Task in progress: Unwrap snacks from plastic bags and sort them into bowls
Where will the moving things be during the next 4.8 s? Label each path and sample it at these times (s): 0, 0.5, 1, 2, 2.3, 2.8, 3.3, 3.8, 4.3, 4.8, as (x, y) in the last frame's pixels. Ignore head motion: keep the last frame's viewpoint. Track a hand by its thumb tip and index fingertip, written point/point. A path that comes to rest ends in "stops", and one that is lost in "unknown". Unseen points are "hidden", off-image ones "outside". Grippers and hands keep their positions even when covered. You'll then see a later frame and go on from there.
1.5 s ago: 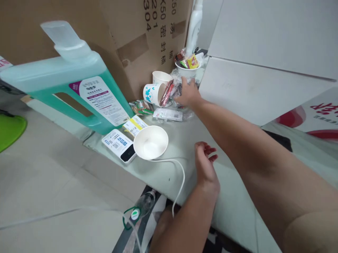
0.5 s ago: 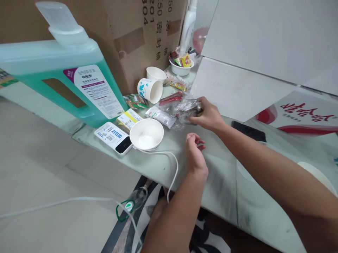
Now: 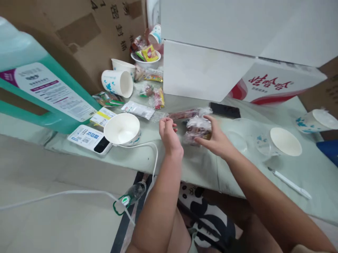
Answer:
yellow snack packets: (187, 114) (209, 133) (215, 149) (272, 169) (288, 183) (298, 197) (267, 171) (280, 171) (292, 184) (273, 166)
clear plastic wrap sheet: hidden (208, 134) (213, 150) (275, 169) (293, 184) (301, 201) (270, 174) (281, 170) (293, 178) (274, 166)
blue snack packet in plastic wrap: hidden (195, 121) (197, 128) stops
dark snack packet in plastic wrap: (175, 116) (192, 132) (176, 124) (191, 128) stops
red sausage snack in plastic wrap: (170, 106) (197, 119) stops
white utility knife: (290, 183) (290, 183) (290, 183) (310, 171) (335, 185) outside outside outside outside outside
left hand: (170, 120)/(171, 122) (198, 130)/(192, 122) (176, 120)/(167, 113) (286, 176)/(263, 154) (299, 187)/(282, 175) (298, 213)/(295, 174) (283, 178)/(260, 155) (289, 167)/(272, 162) (294, 177)/(273, 167) (283, 166)/(265, 153)

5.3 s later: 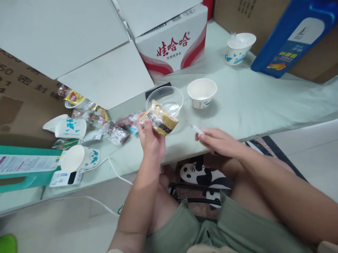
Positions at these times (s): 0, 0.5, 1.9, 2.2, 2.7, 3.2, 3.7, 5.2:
yellow snack packets: (161, 119) (192, 127) (195, 123) (175, 128) (171, 133) (193, 127) (193, 125) (180, 132)
clear plastic wrap sheet: (160, 117) (192, 128) (196, 120) (175, 128) (168, 133) (183, 129) (185, 130) (170, 132)
white utility knife: (202, 133) (227, 125) stops
left hand: (149, 118)/(148, 115) (191, 133)/(179, 124) (175, 123)/(174, 126) (161, 122)/(157, 123) (149, 122)/(147, 124) (146, 128)/(138, 125) (172, 133)/(175, 134) (141, 110)/(152, 117)
right hand: (196, 135)/(199, 144) (199, 132)/(195, 119) (191, 130)/(196, 115) (206, 122)/(210, 104) (188, 132)/(184, 125) (204, 124)/(196, 116) (202, 123)/(199, 125) (188, 140)/(178, 129)

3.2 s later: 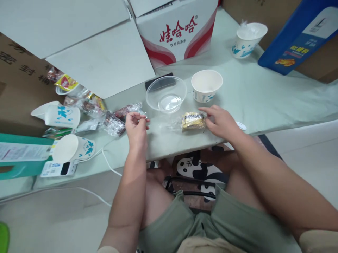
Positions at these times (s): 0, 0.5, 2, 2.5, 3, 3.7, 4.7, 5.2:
yellow snack packets: (193, 122) (194, 120) (180, 126) (186, 129) (190, 126) (202, 116) (168, 97) (168, 97)
clear plastic wrap sheet: (183, 123) (186, 123) (171, 124) (178, 126) (175, 126) (156, 120) (161, 151) (182, 128)
left hand: (145, 119)/(137, 116) (172, 126)/(175, 127) (142, 98)/(153, 108) (175, 127)/(170, 130) (171, 117)/(173, 117) (137, 112)/(139, 120) (140, 123)/(148, 138) (163, 125)/(159, 125)
right hand: (206, 118)/(198, 109) (204, 117)/(201, 119) (190, 134)/(179, 122) (189, 135)/(188, 124) (184, 129)/(185, 120) (207, 113)/(199, 109) (174, 136)/(174, 124) (204, 120)/(202, 113)

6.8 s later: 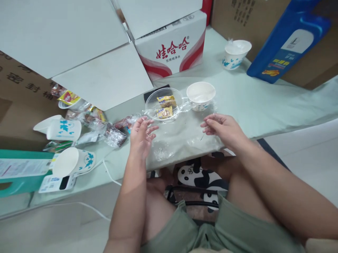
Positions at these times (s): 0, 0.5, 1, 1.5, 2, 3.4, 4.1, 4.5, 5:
clear plastic wrap sheet: (177, 134) (177, 138) (179, 140) (187, 138) (178, 145) (188, 141) (185, 134) (187, 131) (200, 129)
left hand: (150, 121)/(147, 120) (154, 124)/(152, 124) (159, 132)/(157, 130) (149, 128)/(150, 131) (157, 140)/(157, 125) (175, 129)/(173, 129) (179, 130)/(177, 127) (175, 125)/(175, 129) (199, 132)/(192, 124)
right hand: (203, 119)/(205, 120) (204, 125)/(203, 125) (204, 125)/(198, 121) (214, 125)/(224, 131) (196, 129)/(195, 121) (194, 125)/(195, 124) (190, 130)/(192, 126) (203, 123)/(201, 127) (198, 132)/(198, 131)

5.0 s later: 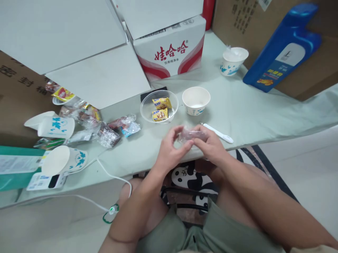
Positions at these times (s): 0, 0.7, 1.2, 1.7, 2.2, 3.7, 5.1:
clear plastic wrap sheet: (191, 136) (198, 87) (200, 96) (197, 101) stops
blue snack packet in plastic wrap: (130, 129) (130, 129) (131, 129) (132, 129) (133, 130) (155, 140) (177, 143)
left hand: (190, 139)/(184, 130) (193, 90)/(192, 84) (191, 95)/(197, 94) (131, 106)/(137, 105) (134, 134)/(135, 126) (149, 135)/(152, 128) (174, 143)/(178, 140)
right hand: (189, 139)/(190, 137) (191, 123)/(189, 127) (195, 126)/(192, 129) (182, 134)/(189, 141) (153, 151)/(160, 158) (161, 154)/(152, 142) (183, 135)/(183, 136)

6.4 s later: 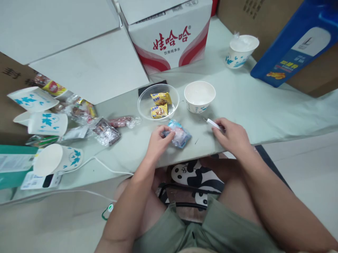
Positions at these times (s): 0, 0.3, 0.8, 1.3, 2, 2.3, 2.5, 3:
blue snack packet in plastic wrap: (179, 135) (178, 133) (174, 130) (176, 133) (186, 137) stops
white utility knife: (214, 125) (192, 132) (181, 132) (212, 127) (240, 134) stops
left hand: (175, 133)/(171, 133) (179, 132)/(176, 128) (174, 130)/(170, 125) (172, 131)/(163, 127) (180, 142)/(180, 134) (169, 131)/(165, 133) (159, 130)/(154, 128) (149, 134)/(148, 128)
right hand: (211, 128)/(211, 128) (187, 130)/(184, 131) (184, 136)/(181, 132) (212, 128)/(210, 126) (197, 143)/(193, 143) (213, 133)/(206, 132) (212, 131)/(204, 123) (195, 140)/(189, 131)

